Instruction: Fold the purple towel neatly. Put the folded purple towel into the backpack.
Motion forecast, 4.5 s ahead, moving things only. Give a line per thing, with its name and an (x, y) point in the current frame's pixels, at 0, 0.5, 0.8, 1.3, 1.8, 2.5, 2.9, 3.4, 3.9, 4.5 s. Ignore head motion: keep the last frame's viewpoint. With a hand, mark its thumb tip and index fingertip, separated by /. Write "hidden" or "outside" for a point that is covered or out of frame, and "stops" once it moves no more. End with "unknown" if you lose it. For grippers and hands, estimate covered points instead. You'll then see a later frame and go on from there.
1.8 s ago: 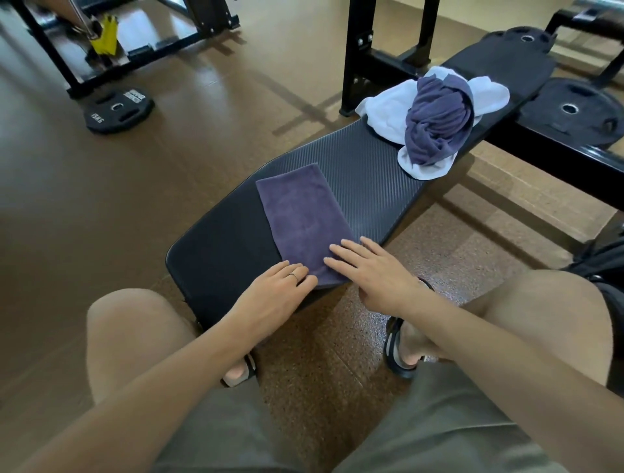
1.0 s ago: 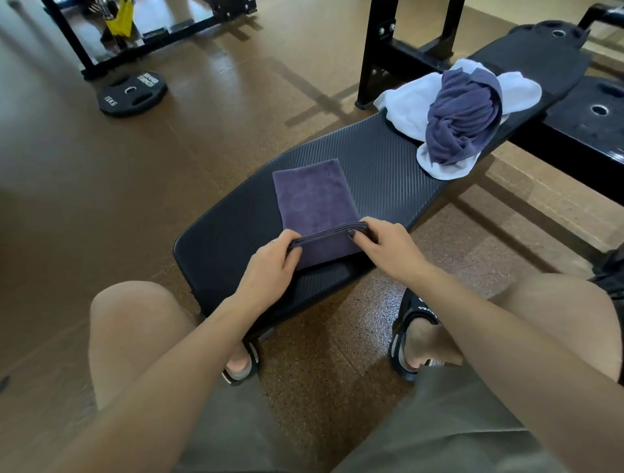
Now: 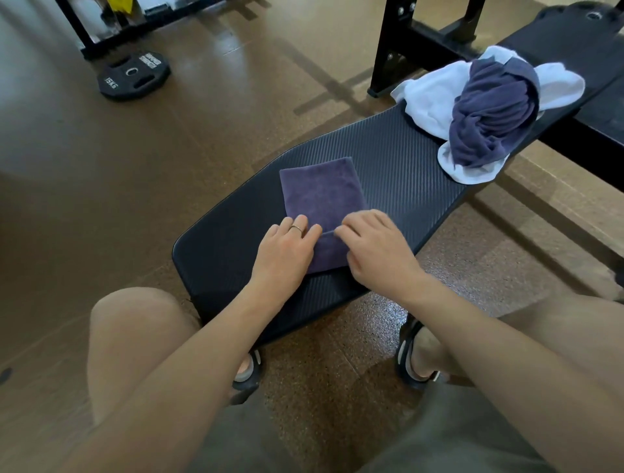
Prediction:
purple towel: (325, 216) (326, 216) (325, 203) (324, 200) (323, 198) (323, 203) (320, 203) (329, 249) (359, 288) outside
left hand: (301, 243)/(305, 241) (309, 269)/(303, 240) (299, 223)/(299, 227) (301, 211)/(288, 204) (319, 236)/(303, 211) (298, 198)/(297, 190) (299, 200)/(305, 183) (318, 269)/(318, 235) (341, 309)/(344, 280) outside
right hand: (354, 246)/(345, 235) (369, 239)/(359, 231) (368, 206)/(365, 207) (360, 199)/(370, 193) (352, 225)/(342, 203) (344, 186)/(351, 178) (337, 205)/(336, 196) (349, 266)/(336, 234) (381, 293)/(375, 279) outside

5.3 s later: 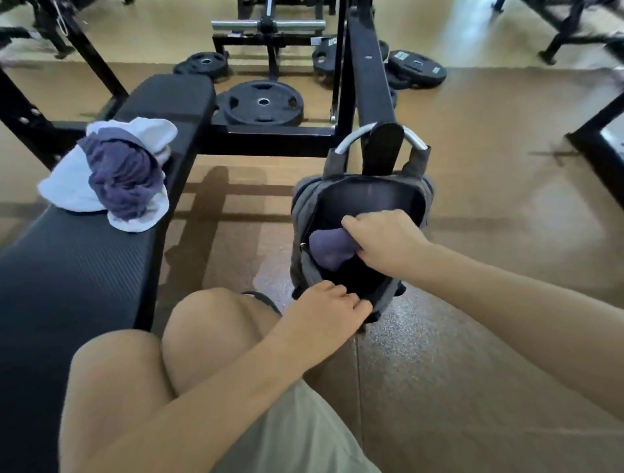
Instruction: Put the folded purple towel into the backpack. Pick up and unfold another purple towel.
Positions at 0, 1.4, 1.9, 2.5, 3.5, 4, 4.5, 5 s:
purple towel: (333, 247) (339, 245) (317, 242) hidden hidden hidden hidden hidden
purple towel: (123, 172) (123, 172) (123, 172) (123, 172) (123, 172) (104, 171) (48, 242) (70, 290)
gray backpack: (361, 234) (360, 243) (362, 238) (362, 243) (372, 198) stops
left hand: (340, 313)/(346, 321) (303, 246)/(306, 238) (344, 269)/(329, 260) (349, 303)/(342, 297) (135, 226)/(114, 199) (123, 224)/(103, 199) (5, 187)/outside (11, 253)/outside
right hand: (360, 239)/(353, 226) (381, 247)/(357, 230) (340, 239)/(331, 229) (347, 263)/(339, 259) (149, 188)/(155, 182) (118, 149)/(115, 151) (6, 153)/outside (47, 231)/(38, 220)

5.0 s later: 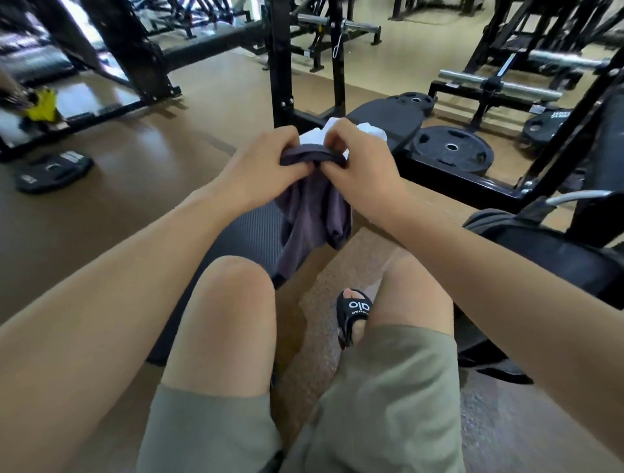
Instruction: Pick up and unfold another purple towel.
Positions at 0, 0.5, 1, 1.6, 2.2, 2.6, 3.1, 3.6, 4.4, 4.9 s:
purple towel: (312, 203) (284, 203) (288, 226) (271, 237) (280, 274) (290, 256) (304, 258) (284, 251) (271, 225) (271, 226)
left hand: (309, 165)/(291, 162) (254, 144)/(243, 172) (274, 193)/(272, 160) (259, 193)/(246, 205) (277, 203)/(267, 211) (258, 211)/(265, 195) (310, 221)/(289, 218) (279, 200)/(273, 201) (222, 217)/(211, 224) (220, 222)/(204, 235)
right hand: (332, 161)/(330, 154) (340, 178)/(341, 174) (265, 177)/(272, 168) (319, 200)/(313, 208) (305, 179)/(292, 184) (312, 185)/(308, 185) (301, 168)/(296, 166) (308, 153)/(303, 145) (364, 153)/(358, 152) (358, 153)/(352, 153)

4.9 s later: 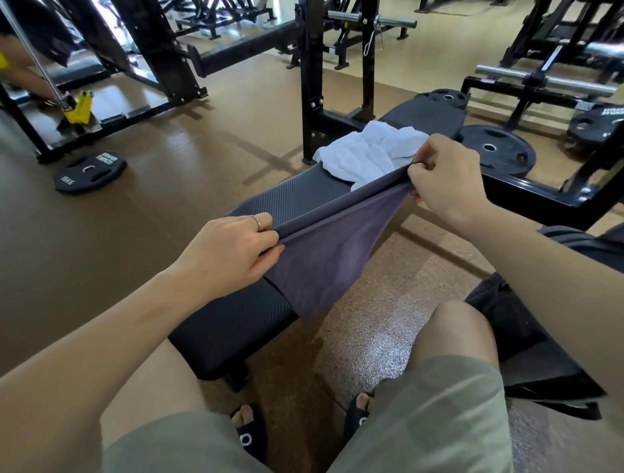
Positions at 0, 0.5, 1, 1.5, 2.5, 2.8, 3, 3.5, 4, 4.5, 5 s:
purple towel: (330, 244) (329, 240) (330, 241) (323, 287) (329, 282) (330, 270) (330, 261) (344, 242) (326, 256) (305, 258) (305, 261)
left hand: (280, 241)/(262, 253) (273, 221)/(259, 225) (277, 209)/(262, 210) (315, 207)/(317, 196) (325, 220)/(314, 207) (304, 244)/(307, 238) (303, 245)/(298, 236) (302, 262)/(297, 265) (255, 268)/(254, 266) (213, 241)/(209, 244) (204, 236)/(201, 234)
right hand: (425, 167)/(418, 167) (435, 171)/(431, 169) (437, 189)/(437, 185) (325, 221)/(316, 198) (352, 204)/(329, 196) (351, 190)/(338, 189) (357, 183)/(342, 181) (385, 148)/(365, 142) (428, 172)/(405, 165) (403, 193)/(399, 191) (407, 189)/(397, 193)

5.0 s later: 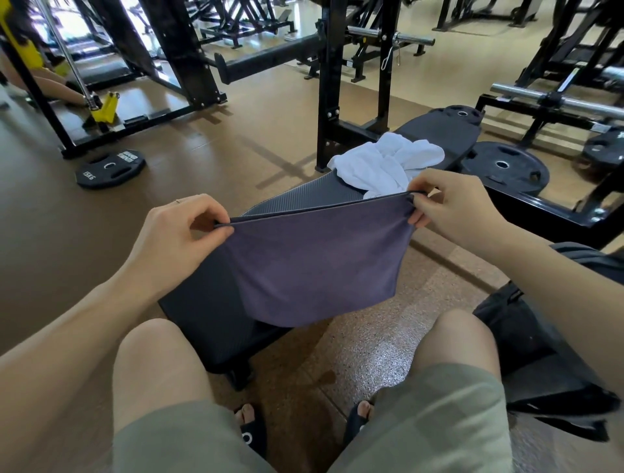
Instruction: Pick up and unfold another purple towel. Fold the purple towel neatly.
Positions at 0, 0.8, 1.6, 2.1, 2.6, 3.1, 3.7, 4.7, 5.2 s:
purple towel: (320, 260) (303, 263) (249, 157) (264, 265) (259, 265) (261, 276) (273, 273) (260, 270) (264, 265)
left hand: (227, 230)/(225, 228) (210, 249)/(215, 242) (155, 175)/(161, 167) (209, 348)/(214, 342) (233, 319)/(223, 310) (236, 270)/(215, 250) (236, 268)/(215, 249) (218, 253)/(188, 239) (190, 245)/(193, 229)
right hand: (421, 197)/(412, 200) (407, 192)/(399, 198) (335, 129)/(331, 131) (343, 286)/(344, 285) (322, 286)/(317, 274) (264, 251)/(268, 231) (291, 215)/(298, 199) (296, 279)/(299, 254) (199, 341)/(210, 313)

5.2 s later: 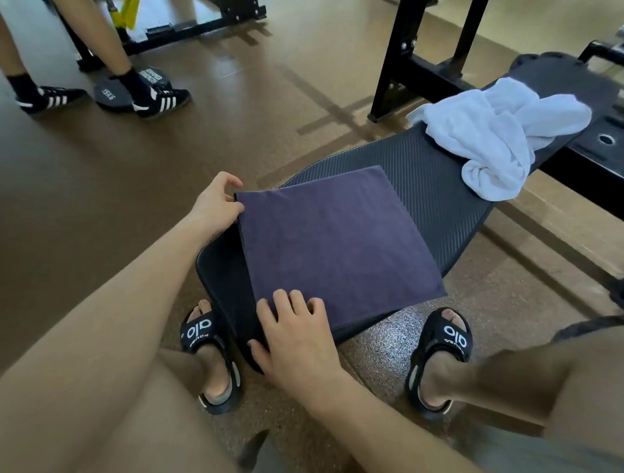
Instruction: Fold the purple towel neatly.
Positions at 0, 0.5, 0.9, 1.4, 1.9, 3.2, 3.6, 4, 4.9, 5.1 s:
purple towel: (333, 249) (332, 249) (358, 246) (369, 242) (380, 244) (386, 243) (390, 239) (393, 236) (387, 239) (384, 241)
left hand: (238, 208)/(242, 187) (224, 205)/(241, 207) (242, 189)/(252, 185) (341, 157)/(339, 157) (361, 162)/(357, 165) (364, 160)/(356, 162) (363, 158)/(356, 158) (368, 151)/(362, 151) (361, 159)/(358, 161) (362, 163)/(357, 165)
right hand: (252, 341)/(265, 305) (282, 349)/(268, 315) (362, 312)/(358, 312) (446, 269)/(444, 268) (450, 274)/(449, 277) (461, 267)/(458, 272) (466, 264)/(464, 266) (469, 262)/(467, 265) (466, 260)/(467, 266) (462, 263)/(463, 268)

